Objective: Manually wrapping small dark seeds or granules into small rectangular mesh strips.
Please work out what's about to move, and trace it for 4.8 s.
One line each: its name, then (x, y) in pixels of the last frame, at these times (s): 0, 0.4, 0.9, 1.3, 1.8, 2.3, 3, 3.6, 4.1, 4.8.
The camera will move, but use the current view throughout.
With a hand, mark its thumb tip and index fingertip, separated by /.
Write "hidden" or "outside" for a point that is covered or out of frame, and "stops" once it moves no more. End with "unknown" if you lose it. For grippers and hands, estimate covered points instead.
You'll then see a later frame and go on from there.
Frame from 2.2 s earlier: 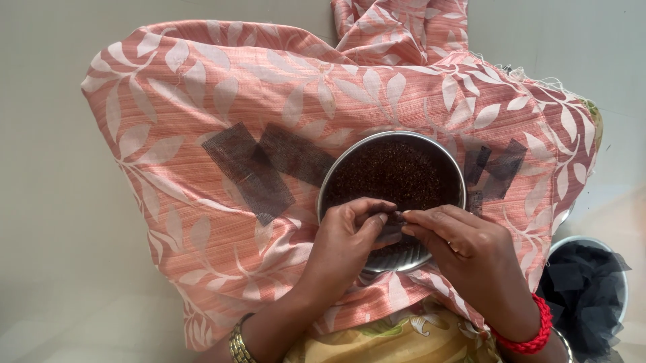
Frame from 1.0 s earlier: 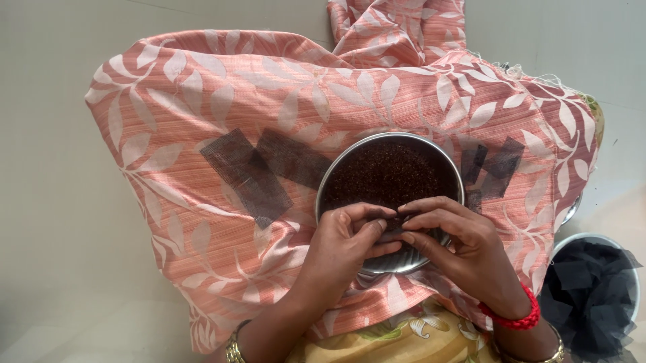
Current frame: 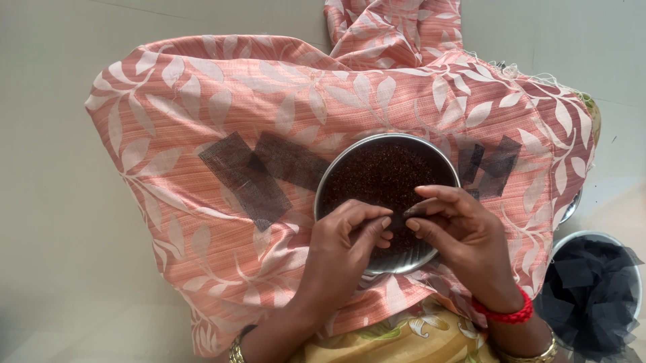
black mesh strip: (400, 216) (401, 219) (401, 219) (410, 219) (409, 231) (401, 226) (412, 233) (403, 234) (415, 231) (413, 237)
left hand: (386, 223)/(393, 219) (398, 225)/(402, 215) (401, 233)/(398, 209) (397, 235)/(396, 214) (400, 235)/(405, 219) (396, 229)/(397, 222) (402, 234)/(408, 226) (395, 230)/(396, 223) (410, 249)/(412, 243) (404, 238)/(397, 229)
right hand: (418, 226)/(421, 195) (411, 233)/(406, 216) (416, 232)/(409, 219) (425, 229)/(416, 217) (423, 234)/(411, 225) (417, 231)/(403, 223) (424, 238)/(420, 232) (413, 257)/(401, 223) (429, 230)/(426, 230) (421, 251)/(415, 239)

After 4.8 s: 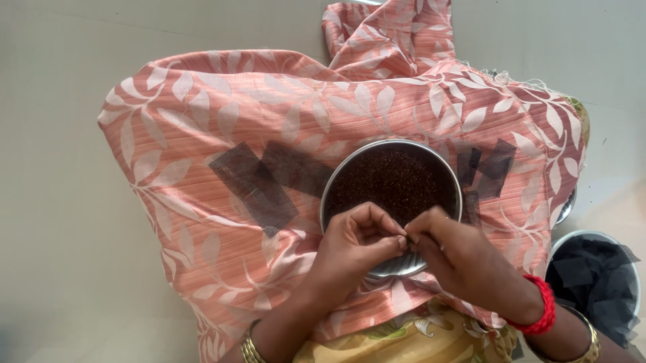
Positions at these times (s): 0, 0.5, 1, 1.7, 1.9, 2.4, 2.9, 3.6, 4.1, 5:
black mesh strip: (409, 240) (411, 234) (413, 241) (401, 251) (414, 244) (416, 250) (431, 257) hidden hidden hidden
black mesh strip: (495, 169) (495, 169) (495, 169) (495, 169) (495, 169) (495, 169) (495, 169) (495, 169) (495, 169) (466, 176)
left hand: (400, 240)/(393, 232) (398, 238)/(389, 229) (406, 260)/(401, 254) (397, 249)/(387, 235) (411, 254)/(401, 255) (403, 240)/(411, 244) (438, 286)/(437, 262) (395, 236)/(398, 228) (398, 235)/(402, 226) (398, 214)/(397, 191)
right hand: (417, 253)/(411, 242) (423, 235)/(416, 199) (417, 248)/(430, 270) (417, 260)/(414, 250) (417, 247)/(425, 268) (424, 257)/(439, 259) (434, 260)/(444, 284) (592, 161)/(592, 162) (508, 150)/(504, 141) (484, 165)/(479, 160)

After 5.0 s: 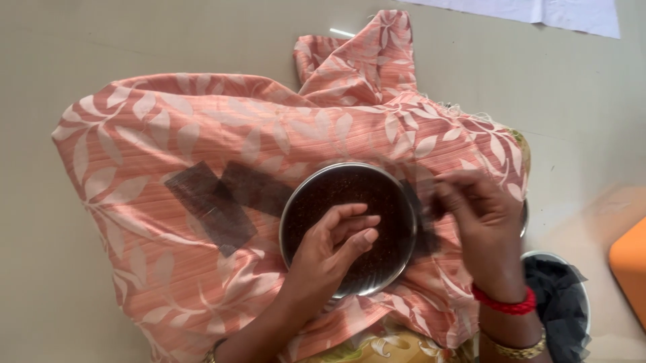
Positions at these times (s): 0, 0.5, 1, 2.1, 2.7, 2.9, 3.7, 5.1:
black mesh strip: (432, 197) (342, 233) (338, 240) (346, 252) (354, 254) (356, 257) (358, 243) (369, 248)
left hand: (368, 233)/(368, 210) (325, 230)/(329, 229) (325, 234)/(335, 225) (341, 239)/(354, 236) (343, 242)/(357, 238) (348, 248)/(361, 246) (364, 261)/(360, 237) (356, 258)/(355, 230)
right hand: (449, 188)/(444, 183) (367, 243)/(362, 228) (364, 247)/(362, 238) (369, 255)/(360, 240) (387, 255)/(376, 227) (376, 270)/(362, 246) (378, 248)/(378, 241) (386, 253)/(377, 241)

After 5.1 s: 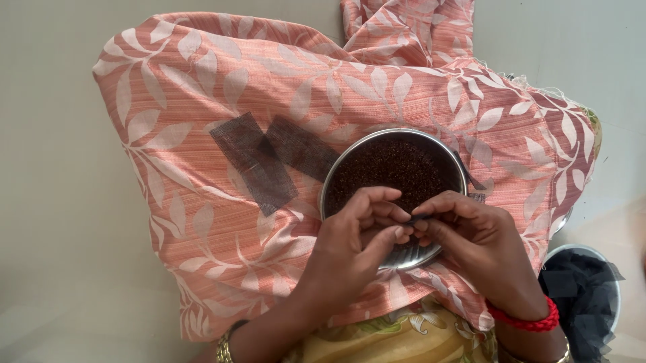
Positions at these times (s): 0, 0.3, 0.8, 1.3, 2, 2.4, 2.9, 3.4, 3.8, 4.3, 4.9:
black mesh strip: (412, 222) (415, 230) (411, 229) (399, 221) (411, 226) (409, 229) (413, 229) (411, 233) (407, 229) (412, 229) (412, 236)
left hand: (399, 230)/(400, 201) (401, 234)/(399, 224) (397, 230)/(404, 221) (394, 223)/(393, 201) (406, 234)/(405, 224) (400, 233)/(401, 228) (409, 246)/(404, 235) (401, 240)/(398, 234) (403, 235)/(397, 224) (409, 242)/(401, 234) (402, 240)/(397, 229)
right hand: (426, 229)/(418, 215) (424, 235)/(416, 224) (418, 232)/(412, 224) (405, 242)/(401, 220) (424, 223)/(420, 218) (418, 244)/(416, 229) (426, 231)/(423, 230) (419, 251)/(417, 234) (416, 230)/(416, 247) (416, 237)/(419, 253) (411, 271)/(414, 227)

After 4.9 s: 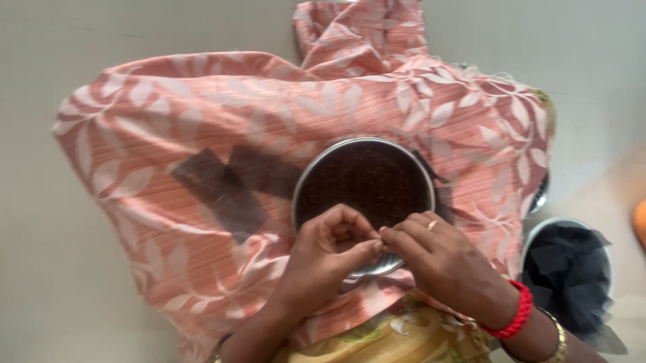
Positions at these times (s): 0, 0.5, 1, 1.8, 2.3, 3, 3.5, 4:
black mesh strip: (383, 240) (424, 228) hidden hidden hidden hidden hidden hidden
black mesh strip: hidden hidden hidden (394, 216) (372, 226) (345, 222) (354, 221) (361, 221)
left hand: (374, 245)/(368, 235) (398, 262)/(395, 239) (360, 211)/(366, 202) (387, 221)/(387, 211) (367, 222)/(369, 221) (341, 217)/(349, 208) (356, 216)/(368, 210) (352, 215)/(365, 208)
right hand: (387, 274)/(381, 231) (447, 238)/(439, 236) (576, 168)/(575, 154) (415, 218)/(411, 210) (389, 222)/(382, 214) (382, 224)/(378, 216) (373, 226)/(365, 214) (391, 212)/(385, 199)

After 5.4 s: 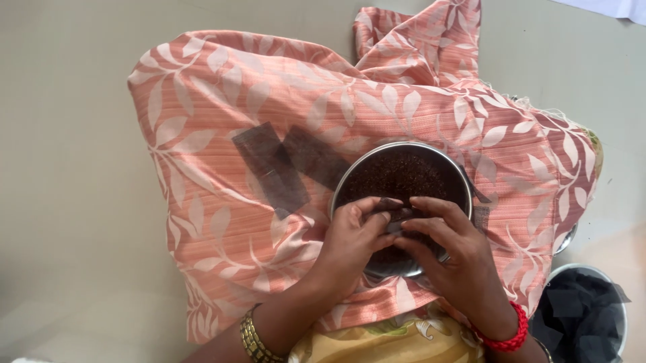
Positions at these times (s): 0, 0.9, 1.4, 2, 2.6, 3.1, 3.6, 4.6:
black mesh strip: (394, 220) (396, 226) (400, 219) (406, 219) (406, 228) (401, 224) (417, 229) (411, 227)
left hand: (388, 212)/(401, 207) (389, 214)/(401, 214) (390, 217)/(401, 215) (390, 222)/(398, 220) (403, 234)/(401, 223) (402, 231)/(396, 214) (407, 232)/(404, 218) (407, 231)/(406, 225)
right hand: (405, 244)/(407, 225) (414, 241)/(413, 229) (419, 223)/(418, 215) (419, 228)/(421, 208) (413, 237)/(409, 225) (413, 234)/(407, 225) (427, 232)/(418, 225) (419, 231)/(412, 224)

